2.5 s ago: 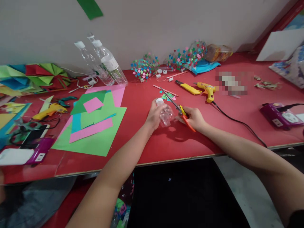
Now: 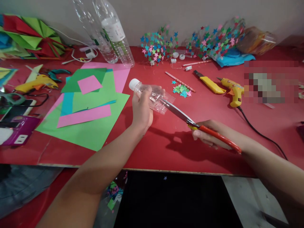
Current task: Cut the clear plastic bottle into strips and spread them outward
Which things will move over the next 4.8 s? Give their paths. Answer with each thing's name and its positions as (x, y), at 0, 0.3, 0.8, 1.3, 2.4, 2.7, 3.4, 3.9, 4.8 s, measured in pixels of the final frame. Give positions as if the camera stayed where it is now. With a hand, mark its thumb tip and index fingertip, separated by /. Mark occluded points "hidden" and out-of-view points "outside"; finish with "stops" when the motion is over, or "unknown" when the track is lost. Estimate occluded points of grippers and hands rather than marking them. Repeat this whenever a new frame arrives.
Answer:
clear plastic bottle top with white cap: (153, 97) (151, 95) (149, 93) (151, 93) (155, 96) (157, 97) (161, 100) (161, 99) (163, 101)
left hand: (151, 85)/(154, 88) (150, 86)/(153, 87) (152, 87)/(148, 86) (154, 88)/(150, 86) (162, 92)/(160, 91) (165, 93)/(164, 91) (170, 97)/(166, 94) stops

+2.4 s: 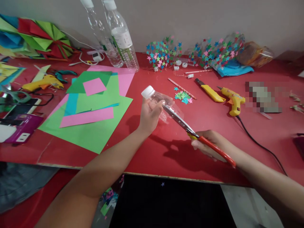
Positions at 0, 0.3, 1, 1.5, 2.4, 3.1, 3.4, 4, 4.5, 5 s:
clear plastic bottle top with white cap: (158, 103) (160, 104) (164, 107) (164, 107) (166, 109) (166, 108) (175, 116) (178, 119) (178, 121) (175, 123)
scissors with orange and yellow handles: (191, 132) (191, 132) (191, 132) (192, 132) (191, 131) (196, 120) (194, 118) (194, 121) (192, 122) (187, 123)
left hand: (166, 101)/(164, 99) (169, 102)/(167, 99) (173, 105)/(169, 102) (172, 107)/(170, 102) (173, 107)/(169, 102) (169, 102)/(165, 100) (180, 113)/(176, 107) (180, 114)/(184, 112) (181, 115)/(183, 113) (182, 119)/(179, 109)
right hand: (188, 147)/(200, 151) (189, 146)/(198, 151) (188, 146)/(196, 150) (188, 145)/(200, 152) (187, 143)/(201, 148) (189, 129)/(202, 132) (193, 127)/(203, 128) (194, 129)/(199, 130) (191, 130)/(200, 131) (189, 132)/(196, 133)

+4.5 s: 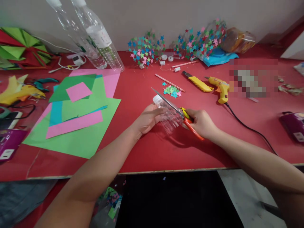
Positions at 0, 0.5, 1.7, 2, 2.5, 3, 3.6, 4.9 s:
clear plastic bottle top with white cap: (167, 114) (165, 117) (141, 99) (141, 99) (139, 98) (139, 96) (139, 96) (147, 101)
scissors with orange and yellow handles: (181, 114) (177, 115) (181, 121) (181, 122) (180, 122) (180, 125) stops
left hand: (169, 108)/(171, 106) (170, 112)/(167, 102) (141, 90)/(138, 91) (142, 91)/(137, 91) (141, 92)/(135, 90) (141, 91)/(136, 88) (142, 92)/(135, 87) (149, 97)/(142, 90)
right hand: (181, 122)/(190, 122) (179, 124)/(186, 124) (183, 134)/(192, 138) (182, 136)/(193, 137) (179, 134)/(192, 139) (178, 139)/(192, 139) (177, 139)/(191, 139) (175, 141)/(192, 140)

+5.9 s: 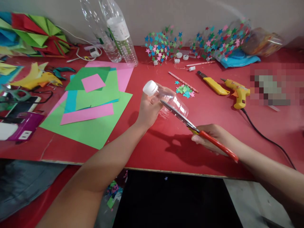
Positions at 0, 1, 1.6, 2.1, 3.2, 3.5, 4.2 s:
clear plastic bottle top with white cap: (166, 101) (165, 101) (160, 98) (176, 111) (180, 113) (180, 113) (177, 113)
scissors with orange and yellow handles: (192, 127) (192, 127) (195, 119) (198, 114) (199, 113) (196, 116) (188, 121)
left hand: (171, 97)/(163, 90) (173, 96)/(164, 91) (165, 93)/(157, 86) (180, 105)/(170, 89) (179, 107)/(177, 92) (182, 110)/(178, 91) (183, 108)/(179, 98)
right hand: (187, 142)/(204, 144) (189, 143)/(208, 144) (191, 135)/(204, 138) (193, 122)/(201, 125) (198, 122)/(203, 124) (196, 124)/(204, 126) (193, 126)/(200, 129)

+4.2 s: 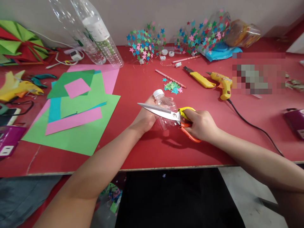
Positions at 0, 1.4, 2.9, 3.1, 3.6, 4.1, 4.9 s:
clear plastic bottle top with white cap: (165, 110) (143, 98) stops
scissors with orange and yellow handles: (176, 117) (180, 120) (181, 120) (181, 120) (180, 123) stops
left hand: (170, 105)/(165, 95) (142, 87)/(142, 89) (142, 85)/(141, 88) stops
right hand: (182, 120)/(189, 123) (180, 136)/(197, 136) (180, 135)/(195, 136) (178, 135)/(192, 137) (178, 138)/(197, 137) (180, 137)/(190, 140) (176, 140)/(191, 139)

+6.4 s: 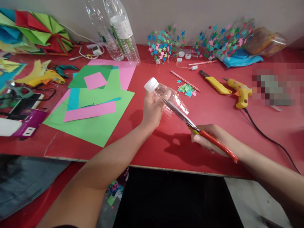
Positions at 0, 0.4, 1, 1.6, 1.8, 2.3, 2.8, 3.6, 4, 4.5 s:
clear plastic bottle top with white cap: (167, 99) (167, 99) (166, 99) (169, 101) (169, 100) (160, 95) (176, 110) (182, 113) (181, 114) (164, 98)
scissors with orange and yellow handles: (192, 126) (192, 126) (193, 125) (193, 126) (193, 126) (189, 127) (199, 112) (198, 116) (195, 117) (198, 113)
left hand: (172, 89)/(165, 90) (173, 90)/(166, 91) (176, 94)/(168, 91) (176, 95)/(174, 92) (177, 96)/(172, 91) (164, 87)/(158, 86) (182, 101)/(177, 98) (184, 107)/(186, 103) (185, 108)/(186, 104) (168, 92)/(164, 91)
right hand: (189, 140)/(198, 145) (188, 142)/(203, 146) (191, 138)/(199, 144) (188, 140)/(202, 143) (187, 140)/(204, 143) (188, 142)/(200, 144) (193, 124)/(202, 125) (199, 126)/(207, 126) (196, 126)/(205, 127) (193, 129)/(205, 131)

